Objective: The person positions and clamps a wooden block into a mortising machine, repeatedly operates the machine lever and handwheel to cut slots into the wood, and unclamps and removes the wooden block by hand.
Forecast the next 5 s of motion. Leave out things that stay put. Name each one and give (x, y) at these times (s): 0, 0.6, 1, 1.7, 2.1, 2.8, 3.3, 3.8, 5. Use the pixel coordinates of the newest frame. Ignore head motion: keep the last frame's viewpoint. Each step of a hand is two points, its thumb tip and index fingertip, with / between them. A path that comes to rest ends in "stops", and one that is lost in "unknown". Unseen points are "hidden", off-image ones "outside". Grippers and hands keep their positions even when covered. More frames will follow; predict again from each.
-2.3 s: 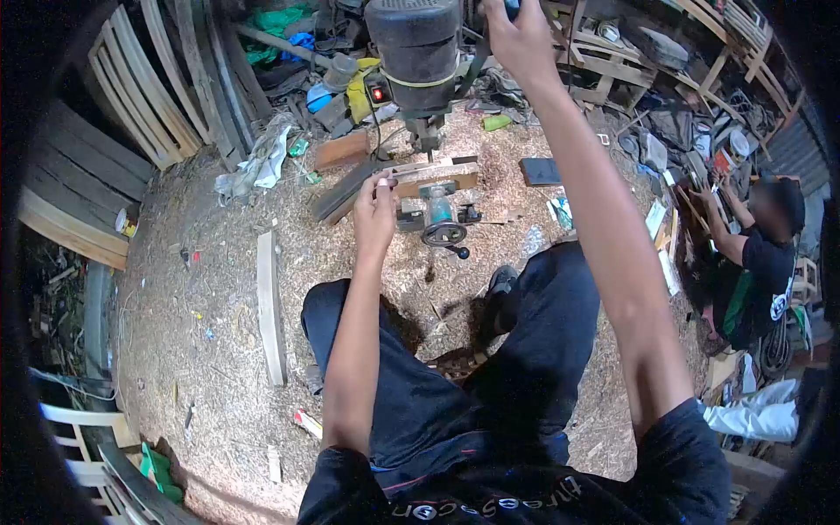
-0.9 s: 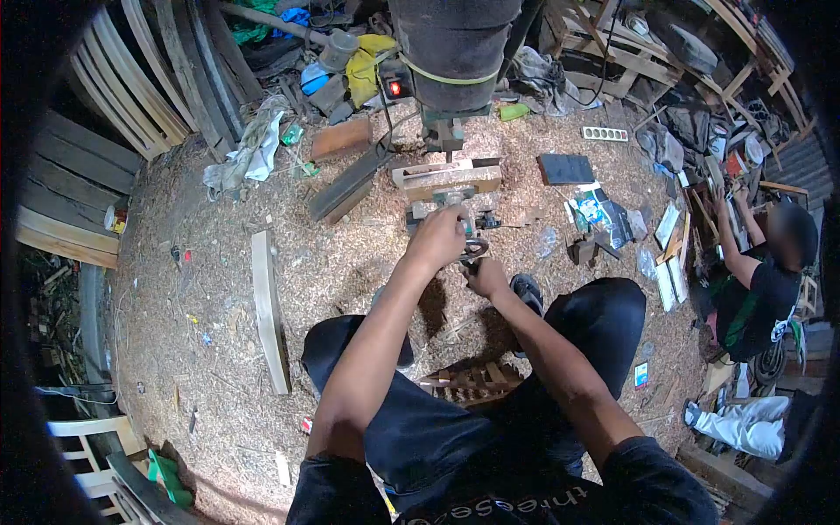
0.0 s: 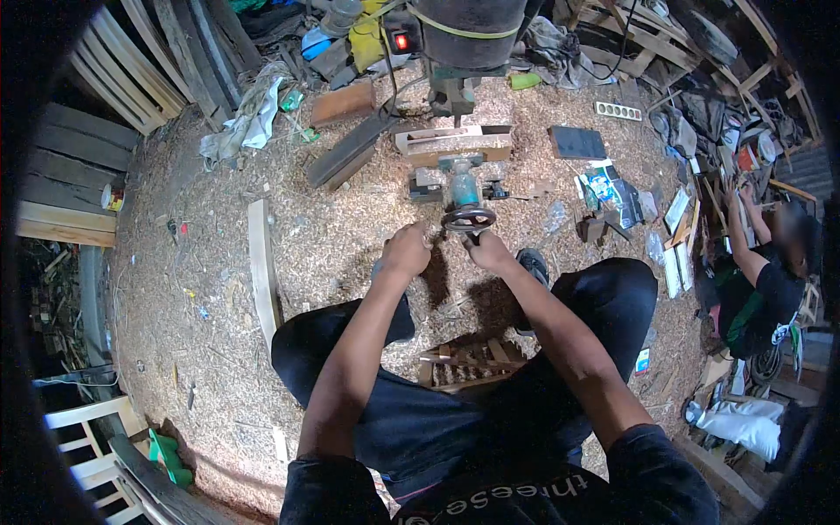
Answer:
teal machine lever with black grip: (530, 13) hidden hidden hidden hidden outside (558, 50) (551, 106) (532, 151)
crank handle with black ball knob: (472, 238) (469, 238) (471, 237) (433, 242) (434, 246) (434, 246) (434, 246) (434, 246) hidden
left hand: (416, 247)/(421, 228) (407, 231)/(406, 214) (410, 249)/(408, 235) (387, 233)/(384, 217) (390, 179)/(384, 161) outside (505, 48)/outside (442, 161)/(426, 122) (485, 210)/(479, 178)
right hand: (463, 242)/(476, 243) (470, 239)/(478, 243) (467, 242)/(471, 233) (415, 243)/(427, 255) (449, 199)/(464, 209) unknown

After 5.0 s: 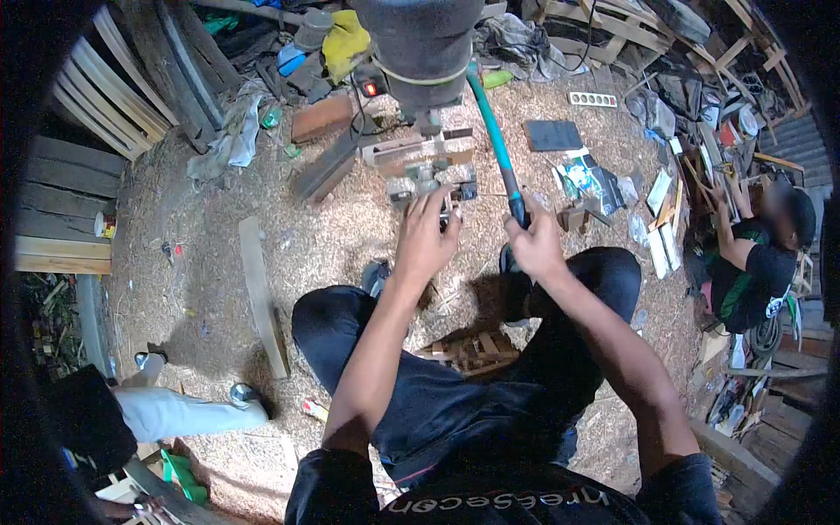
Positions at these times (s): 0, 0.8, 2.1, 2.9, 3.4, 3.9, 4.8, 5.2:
teal machine lever with black grip: (500, 151) (491, 150) (483, 13) (483, 13) outside (502, 19) (523, 86) (506, 131)
crank handle with black ball knob: hidden hidden (416, 247) (436, 238) (436, 246) stops
left hand: (453, 214)/(446, 185) (452, 223)/(446, 194) (414, 252)/(407, 238) (443, 243)/(433, 237) (381, 11)/outside unknown
right hand: (510, 219)/(520, 197) (499, 223)/(507, 205) (499, 143)/(502, 137) (487, 221)/(490, 217) unknown

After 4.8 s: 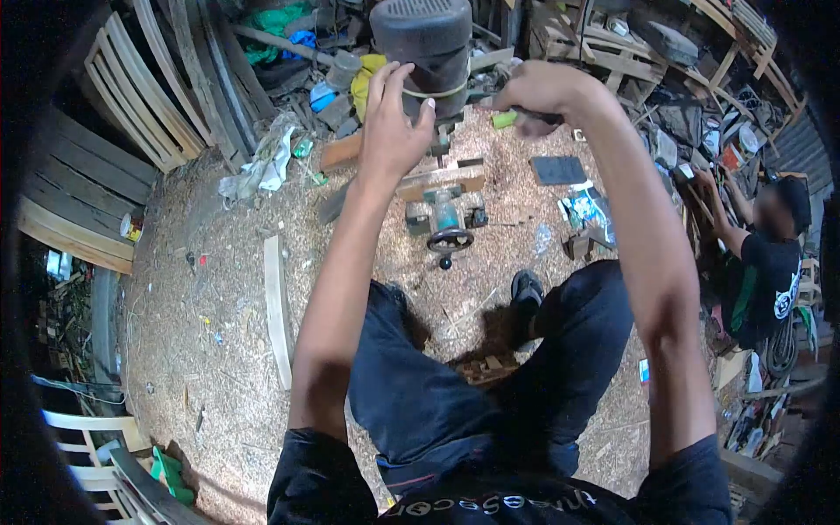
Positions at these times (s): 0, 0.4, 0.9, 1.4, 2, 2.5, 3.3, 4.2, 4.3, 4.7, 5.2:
teal machine lever with black grip: (505, 105) (499, 149) (491, 172) (491, 171) (494, 69) (471, 68) stops
left hand: (429, 103)/(412, 66) (420, 150)/(407, 116) (433, 217)/(425, 194) (444, 228)/(437, 205) (415, 229)/(406, 207) (425, 236)/(422, 233) (421, 240)/(444, 258) (412, 239)/(441, 255) (403, 237)/(433, 252) (403, 238)/(425, 246) (403, 237)/(425, 244)
right hand: (499, 99)/(515, 111) (505, 192)/(517, 195) (497, 237)/(502, 224) (498, 235)/(506, 225) outside/(508, 20) (490, 53)/(496, 43) (452, 265)/(447, 254) (447, 264)/(449, 254) (442, 263)/(448, 253) (444, 260)/(449, 255) (446, 258)/(450, 248)

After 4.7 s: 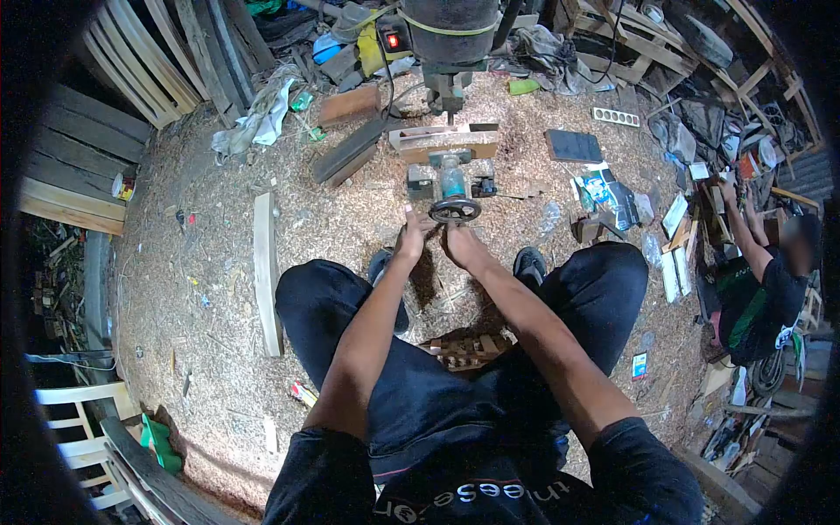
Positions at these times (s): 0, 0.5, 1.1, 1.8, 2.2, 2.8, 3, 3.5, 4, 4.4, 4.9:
teal machine lever with black grip: (508, 21) (508, 21) (508, 21) outside outside (535, 78) (519, 127) (507, 144) (511, 142) (537, 42) (516, 11)
crank handle with black ball knob: (450, 228) (449, 227) (455, 228) (470, 232) stops
left hand: (403, 205)/(426, 215) (403, 203)/(426, 212) (409, 201)/(428, 213) outside outside (439, 78)/(419, 35) (411, 119)/(394, 81) (427, 203)/(420, 177) (447, 216)/(443, 191) (443, 212)/(434, 187) (432, 223)/(423, 198)

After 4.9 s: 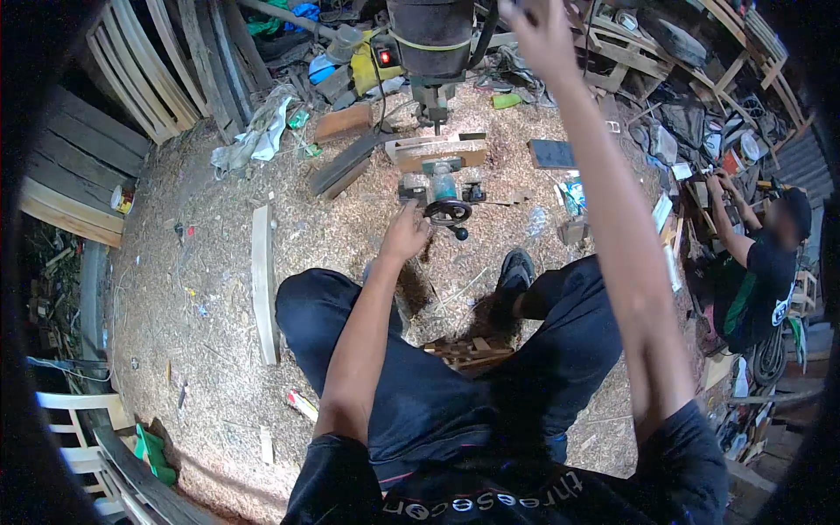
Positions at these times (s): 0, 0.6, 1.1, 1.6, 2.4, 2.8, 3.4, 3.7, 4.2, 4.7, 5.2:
teal machine lever with black grip: (490, 26) (488, 33) (488, 33) (488, 33) (488, 33) (488, 33) (488, 33) (488, 33) (488, 33) (488, 33) (506, 19)
crank handle with black ball knob: (458, 231) (458, 231) (458, 231) (441, 230) (424, 231) (405, 238) stops
left hand: (422, 220)/(414, 199) (433, 231)/(427, 201) (432, 232)/(428, 201) (415, 223)/(421, 201) (425, 237)/(416, 230) (398, 247)/(393, 239) (409, 243)/(401, 240) (413, 242)/(403, 237) (408, 216)/(402, 201) (441, 30)/outside (456, 8)/outside
right hand: (502, 9)/outside (456, 233)/(470, 200) (457, 237)/(461, 204) (429, 234)/(452, 208) (446, 219)/(456, 210) (440, 216)/(449, 210) (444, 218)/(450, 213) (444, 218)/(452, 210) (456, 213)/(464, 190) outside outside

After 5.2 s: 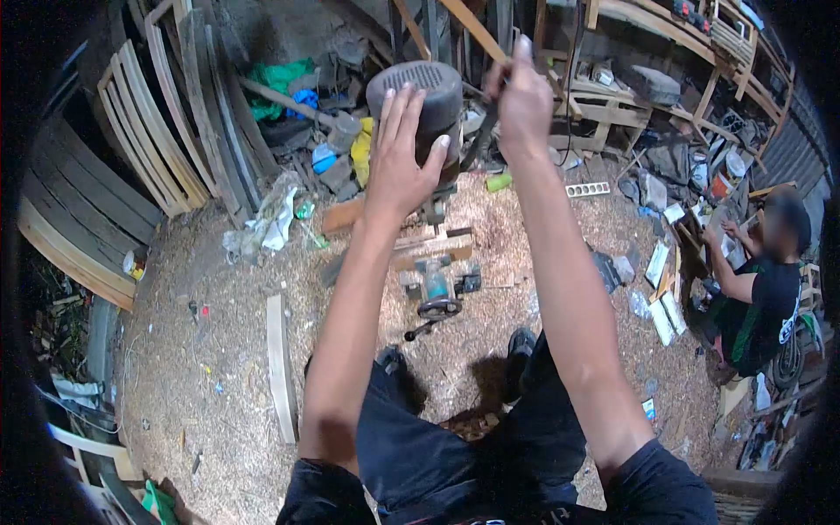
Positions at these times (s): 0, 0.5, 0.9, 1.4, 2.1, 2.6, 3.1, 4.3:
teal machine lever with black grip: (488, 121) (495, 184) (499, 199) (503, 222) (493, 249) (489, 249) (488, 242) (495, 168)
left hand: (440, 142)/(421, 98) (416, 244)/(401, 210) (420, 276)/(411, 245) (423, 274)/(412, 245) (449, 286)/(443, 260) (452, 293)/(444, 268) (452, 295)/(445, 269) (426, 283)/(417, 261)
right hand: (528, 46)/(493, 88) (496, 217)/(512, 218) (492, 240)/(512, 250) (503, 262)/(517, 270) (496, 300)/(502, 296) (492, 302)/(499, 294) (491, 297)/(496, 293) (494, 163)/(500, 176)

